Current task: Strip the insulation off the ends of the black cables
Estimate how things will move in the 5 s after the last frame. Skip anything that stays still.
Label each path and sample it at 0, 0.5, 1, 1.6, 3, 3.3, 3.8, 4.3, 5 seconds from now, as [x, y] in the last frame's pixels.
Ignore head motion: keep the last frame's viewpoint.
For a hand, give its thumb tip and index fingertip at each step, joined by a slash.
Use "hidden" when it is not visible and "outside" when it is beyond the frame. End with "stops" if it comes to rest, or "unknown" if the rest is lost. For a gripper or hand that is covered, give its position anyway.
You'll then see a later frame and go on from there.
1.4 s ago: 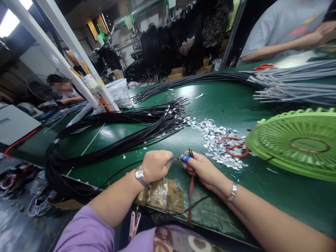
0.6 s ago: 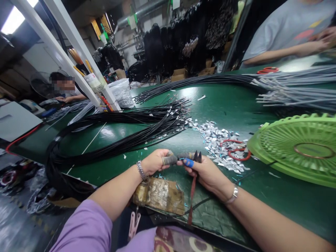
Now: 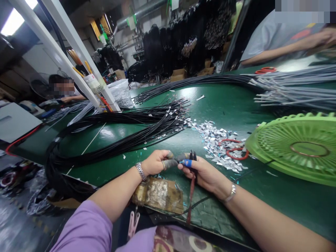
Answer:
black cable: [178, 162] [178, 162] [173, 153] [175, 155] stops
small snips with red strap: [193, 157] [191, 161] [190, 159] [185, 159] [181, 161] [182, 160] [182, 159] [181, 160] [184, 158]
left hand: [180, 164]/[171, 165] [181, 163]/[171, 165] [177, 152]/[169, 156] [177, 155]/[171, 158] [177, 155]/[170, 160] [177, 155]/[170, 160] [178, 155]/[171, 160] [172, 161]/[170, 162] [178, 154]/[170, 158]

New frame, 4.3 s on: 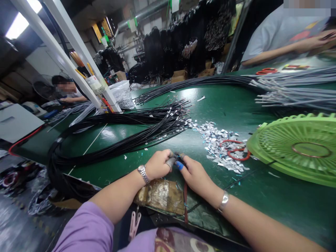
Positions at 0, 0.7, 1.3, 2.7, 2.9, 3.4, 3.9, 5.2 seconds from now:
black cable: [175, 158] [176, 158] [176, 158] [179, 164] [179, 166] [177, 159] [179, 165] [179, 165]
small snips with red strap: [182, 160] [185, 159] [186, 160] [188, 161] [190, 160] [190, 162] [190, 158] [191, 160]
left hand: [173, 162]/[171, 163] [179, 155]/[171, 159] [180, 156]/[172, 160] [181, 163]/[176, 166] [183, 167]/[178, 170] [180, 158]/[173, 161] [183, 167]/[175, 168] [181, 166]/[174, 167]
right hand: [178, 163]/[177, 166] [180, 161]/[177, 162] [180, 161]/[175, 151] [178, 163]/[178, 168] [177, 159]/[181, 167] [183, 162]/[184, 163] stops

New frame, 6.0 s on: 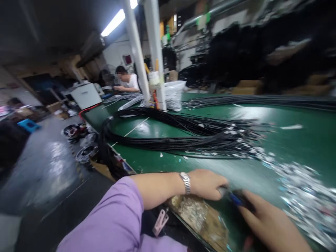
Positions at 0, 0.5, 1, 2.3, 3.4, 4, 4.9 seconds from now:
black cable: [229, 190] [228, 191] [227, 191] [233, 187] [234, 188] [229, 181] [230, 188]
small snips with red strap: [245, 201] hidden hidden [258, 199] [268, 199] [262, 201] [242, 198]
left hand: [223, 194]/[224, 192] [220, 193]/[230, 199] [230, 196]/[220, 194] [234, 189]/[216, 185] [245, 192]/[222, 185] [238, 183]/[221, 183] [237, 189]/[219, 185]

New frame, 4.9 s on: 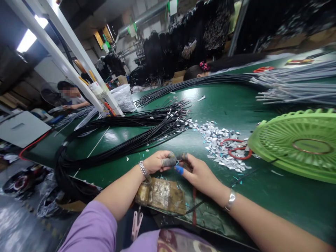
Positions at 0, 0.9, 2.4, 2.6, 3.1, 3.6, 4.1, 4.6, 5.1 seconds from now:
small snips with red strap: [186, 165] [190, 163] [192, 164] [199, 154] [196, 154] [193, 156] [191, 157] stops
left hand: [178, 161]/[172, 163] [180, 159]/[173, 163] [181, 170]/[171, 171] [179, 162]/[172, 165] stops
right hand: [177, 166]/[181, 165] [185, 163]/[185, 166] [182, 170]/[187, 171] [192, 155]/[194, 157] [183, 154]/[186, 158] [180, 156]/[183, 161] [181, 157]/[182, 163] [180, 161]/[182, 165] [178, 161]/[181, 166]

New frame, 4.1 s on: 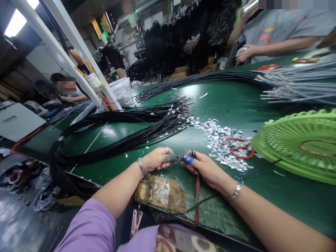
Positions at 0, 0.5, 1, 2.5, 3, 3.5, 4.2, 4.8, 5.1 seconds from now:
small snips with red strap: [193, 155] [193, 158] [193, 157] [193, 156] [193, 156] [194, 157] [194, 156] [200, 156] [200, 156]
right hand: [183, 156]/[183, 162] [182, 160]/[183, 164] [179, 159]/[181, 164] [182, 156]/[182, 163] [181, 155]/[183, 164] [181, 158]/[182, 164] [182, 156]/[183, 164] [182, 156]/[184, 149] [181, 156]/[183, 151]

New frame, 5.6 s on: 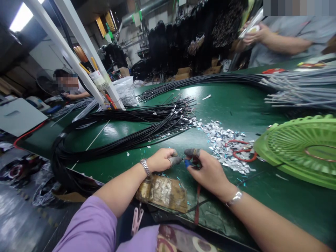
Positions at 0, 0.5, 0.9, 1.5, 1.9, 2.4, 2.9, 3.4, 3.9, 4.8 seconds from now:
small snips with red strap: [196, 163] [200, 159] [203, 157] [201, 157] [198, 159] [202, 156] [203, 153] [206, 155] [193, 162] [196, 163]
left hand: [185, 160]/[174, 162] [185, 156]/[175, 159] [184, 156]/[175, 159] [179, 160]/[176, 160] [180, 154]/[175, 157] [184, 159]/[177, 162] [177, 156]/[176, 154] [178, 157]/[174, 159] [187, 158]/[174, 163] [174, 161]/[178, 161]
right hand: [190, 163]/[185, 157] [188, 158]/[185, 154] [186, 154]/[185, 149] [182, 159]/[186, 151] [182, 162]/[185, 153] [184, 154]/[185, 154] [185, 153]/[189, 153] [190, 156]/[189, 153] [188, 162]/[183, 158] [183, 167]/[186, 171]

